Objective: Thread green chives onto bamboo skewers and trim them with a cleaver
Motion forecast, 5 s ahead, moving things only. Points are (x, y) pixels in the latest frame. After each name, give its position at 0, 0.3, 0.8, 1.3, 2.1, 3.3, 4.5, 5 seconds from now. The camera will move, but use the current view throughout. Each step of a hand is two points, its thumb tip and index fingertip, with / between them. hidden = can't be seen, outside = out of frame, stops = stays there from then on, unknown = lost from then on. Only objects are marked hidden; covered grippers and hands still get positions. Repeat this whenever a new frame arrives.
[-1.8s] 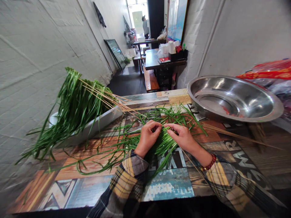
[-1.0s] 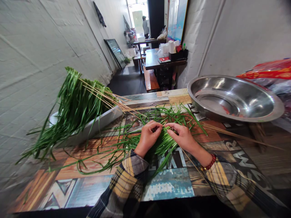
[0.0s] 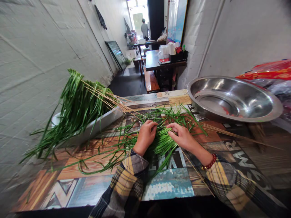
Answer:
left hand: (156, 126)/(159, 126) (157, 129)/(159, 129) (160, 128)/(163, 128) (161, 128)/(164, 129) (162, 128)/(164, 129) (156, 130)/(157, 127) (156, 129)/(159, 128) (161, 128)/(163, 130)

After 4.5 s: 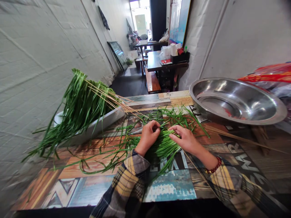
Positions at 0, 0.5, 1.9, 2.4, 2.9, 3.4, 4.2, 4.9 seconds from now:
bamboo skewer threaded with chives: (167, 144) (168, 143) (168, 143) (168, 143) (169, 143) (168, 139) (162, 135) (166, 132)
left hand: (158, 129)/(161, 128) (163, 128)/(165, 131) (165, 130)/(167, 133) (165, 130)/(167, 133) (166, 131)/(169, 133) (165, 128)/(166, 131) (161, 122)/(157, 129) (173, 120)/(165, 122)
right hand: (171, 135)/(169, 132) (171, 134)/(168, 130) (171, 134)/(167, 131) (172, 134)/(168, 123) (171, 134)/(170, 129) (177, 126)/(170, 122) (174, 133)/(173, 138) (186, 125)/(177, 130)

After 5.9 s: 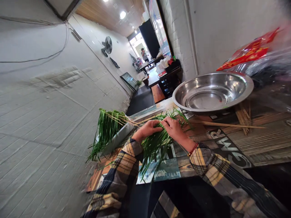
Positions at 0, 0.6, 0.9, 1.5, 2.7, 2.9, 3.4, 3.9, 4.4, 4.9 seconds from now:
bamboo skewer threaded with chives: (158, 137) (163, 132) (163, 132) (164, 133) (161, 139) (158, 141) (150, 150) (150, 150) (152, 148) (155, 147)
small bunch of loose chives: hidden hidden hidden hidden hidden hidden hidden (156, 131) (148, 130) (151, 135)
left hand: (164, 130)/(163, 128) (169, 141)/(162, 120) (164, 138)/(162, 122) (166, 138)/(162, 124) (160, 129)/(161, 129) (153, 127)/(155, 128) (150, 133)/(153, 132) (155, 134)/(156, 134) (147, 130)/(149, 126) (151, 131)/(152, 132)
right hand: (162, 121)/(163, 125) (165, 120)/(164, 122) (164, 121)/(163, 124) (163, 123)/(163, 124) (163, 129)/(164, 131) (162, 132)/(162, 133) (156, 150)/(152, 149) (155, 149)/(152, 148) (157, 141)/(156, 142) (159, 137)/(159, 138)

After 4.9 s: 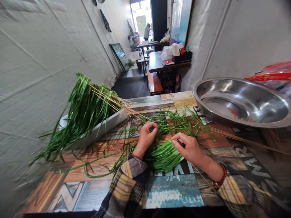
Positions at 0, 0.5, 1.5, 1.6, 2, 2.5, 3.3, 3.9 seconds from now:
bamboo skewer threaded with chives: (166, 154) (162, 159) (167, 159) (168, 160) (167, 161) (165, 161) (168, 161) (157, 160)
small bunch of loose chives: (155, 134) (140, 132) (160, 127) (160, 126) (160, 125) (167, 116) (197, 119) (178, 93)
left hand: (157, 128)/(158, 130) (139, 119)/(137, 116) (162, 128)/(164, 128) (161, 127)/(163, 128) (160, 126)/(161, 125) (170, 109)/(168, 111) (192, 120)/(190, 123) (183, 90)/(179, 95)
right hand: (173, 141)/(172, 142) (171, 153)/(168, 152) (171, 152)/(169, 152) (170, 152)/(169, 151) (168, 151)/(166, 149) (170, 149)/(168, 147) (170, 149)/(167, 146) (168, 144)/(166, 144)

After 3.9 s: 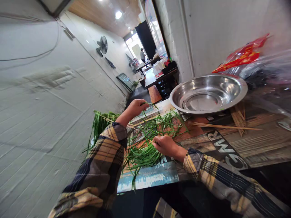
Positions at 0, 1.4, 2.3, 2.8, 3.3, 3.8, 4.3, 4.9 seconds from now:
bamboo skewer threaded with chives: (147, 155) (156, 144) (156, 146) (156, 146) (156, 146) (156, 146) (156, 147) (156, 148)
small bunch of loose chives: (146, 108) (149, 138) (151, 139) stops
left hand: (148, 105)/(148, 109) (155, 132)/(157, 133) (154, 133)/(155, 134) (154, 133)/(154, 134) (154, 133)/(155, 134) (154, 134)/(155, 135) (154, 133)/(155, 136) (154, 135)/(155, 138)
right hand: (154, 143)/(154, 143) (158, 133)/(156, 133) (158, 135)/(157, 134) (159, 135)/(156, 134) (159, 135)/(157, 134) (159, 135)/(157, 135) stops

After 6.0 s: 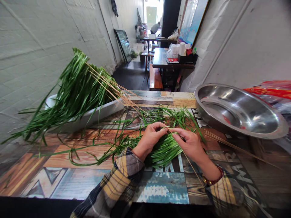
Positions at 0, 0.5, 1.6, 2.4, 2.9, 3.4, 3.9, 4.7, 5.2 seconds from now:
right hand: (174, 135)/(169, 132) (174, 135)/(168, 131) (174, 135)/(170, 132) (174, 136)/(168, 131) (174, 135)/(171, 126) (174, 135)/(171, 128) (174, 134)/(171, 132) stops

